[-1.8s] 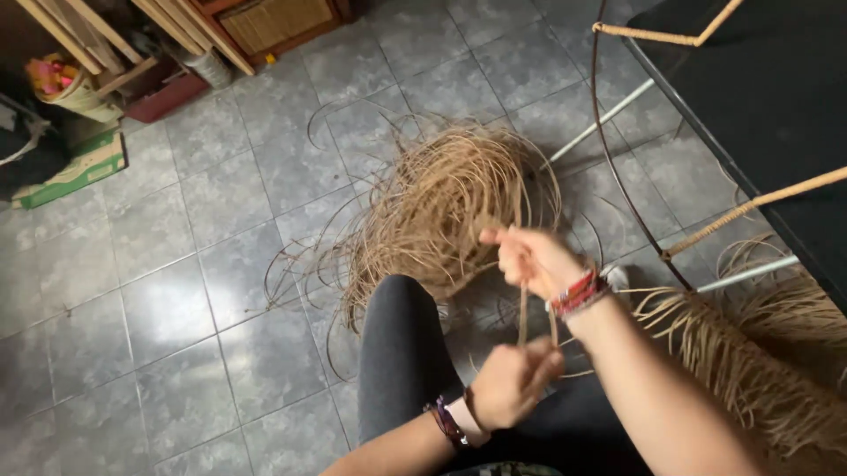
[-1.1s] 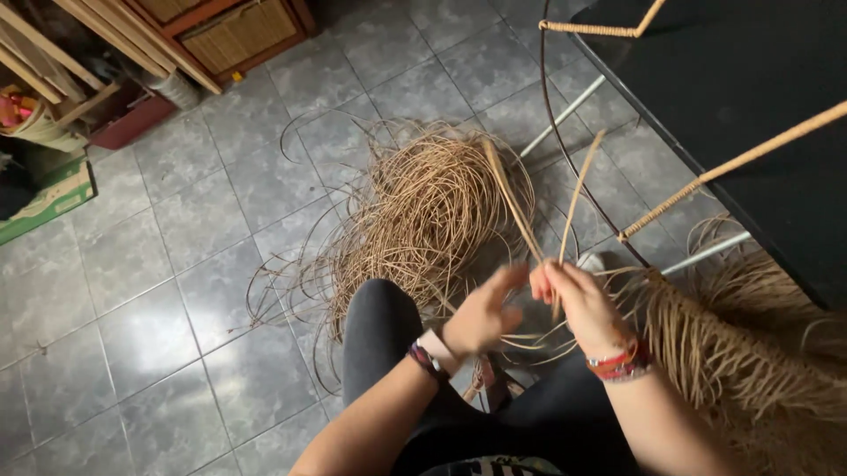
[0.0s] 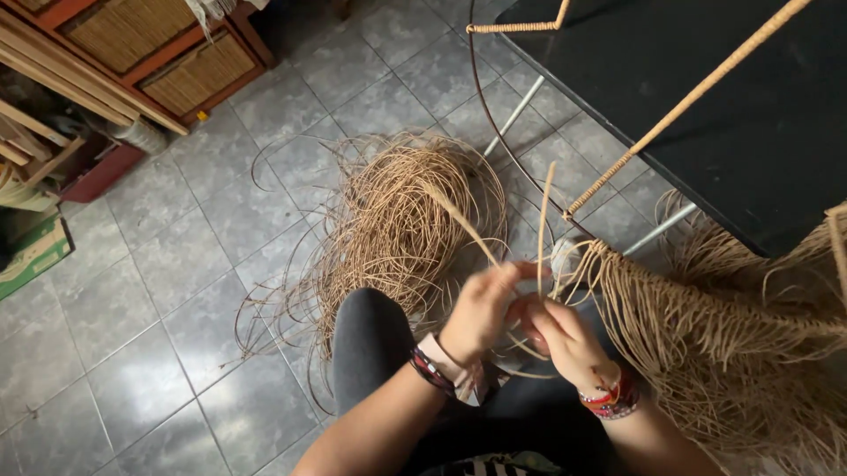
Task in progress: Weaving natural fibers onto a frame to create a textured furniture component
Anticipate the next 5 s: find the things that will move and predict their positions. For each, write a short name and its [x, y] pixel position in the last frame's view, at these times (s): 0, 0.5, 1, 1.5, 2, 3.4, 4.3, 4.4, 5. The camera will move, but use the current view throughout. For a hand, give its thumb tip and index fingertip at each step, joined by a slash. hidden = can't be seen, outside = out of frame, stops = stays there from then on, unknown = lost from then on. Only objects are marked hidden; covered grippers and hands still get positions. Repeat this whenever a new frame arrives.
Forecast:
long tan fiber strand: [532, 297] [526, 303] [564, 322] [631, 355] [637, 365] [563, 291] [567, 284] [601, 277] [576, 235]
left hand: [514, 265]/[543, 269] [531, 273]/[569, 285] [546, 299]/[539, 317] [522, 335]/[523, 324] [518, 349]/[500, 350] [531, 291]/[535, 290] [528, 251]/[531, 218] [548, 256]/[552, 220] [559, 246]/[577, 230]
right hand: [530, 308]/[521, 327] [525, 326]/[518, 336] [580, 338]/[564, 331] [703, 407]/[690, 386] [699, 409]/[686, 387] [591, 311]/[580, 305] [604, 294]/[596, 288] [618, 268]/[607, 257] [587, 237]/[590, 233]

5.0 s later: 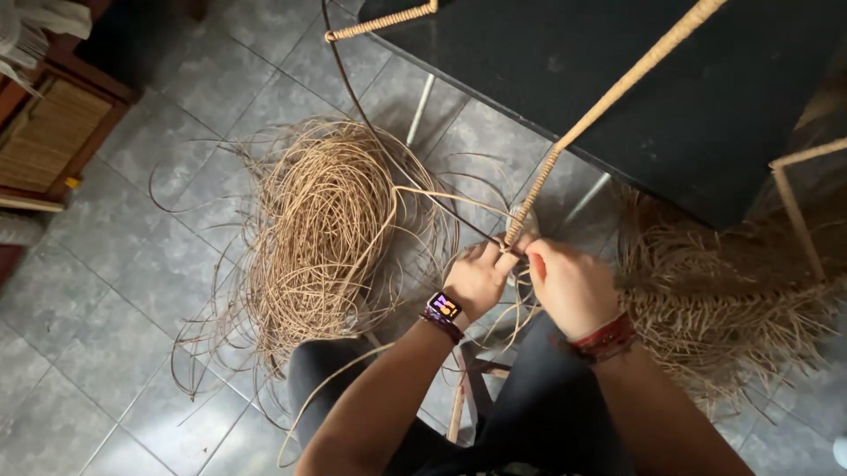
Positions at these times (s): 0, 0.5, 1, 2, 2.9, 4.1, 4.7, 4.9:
long tan fiber strand: [521, 254] [527, 293] [535, 288] [523, 301] [517, 290] [522, 286] [521, 298] [516, 296]
left hand: [507, 265]/[520, 245] [510, 341]/[506, 338] [547, 262]/[543, 247] [532, 340]/[517, 324] [516, 314]/[506, 319] [502, 318]/[501, 308] [519, 303]/[513, 291] [492, 305]/[486, 305]
right hand: [533, 257]/[535, 252] [529, 318]/[512, 317] [541, 298]/[551, 284] [528, 311]/[532, 296] [531, 305]/[528, 305] [528, 307]/[521, 308] stops

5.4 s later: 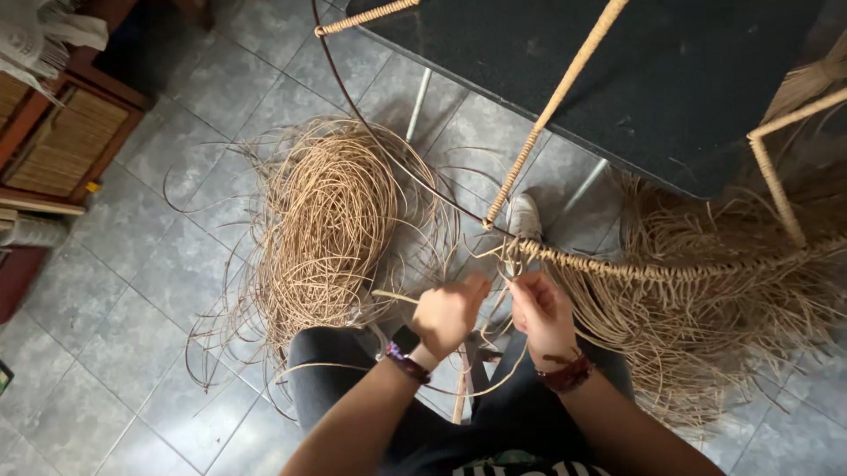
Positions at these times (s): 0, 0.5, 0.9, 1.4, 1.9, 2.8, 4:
long tan fiber strand: [506, 280] [508, 284] [512, 269] [523, 249] [515, 259] [513, 265] [479, 267]
left hand: [485, 290]/[482, 287] [500, 315]/[499, 311] [498, 246]/[517, 256] [528, 183]/[531, 196] [511, 165]/[514, 181] [483, 156]/[485, 189] [471, 275]/[479, 303]
right hand: [512, 284]/[509, 287] [517, 284]/[514, 288] [528, 278]/[525, 274] [518, 283]/[517, 290] [514, 311]/[518, 321] [510, 317]/[515, 334] [516, 265]/[521, 256]

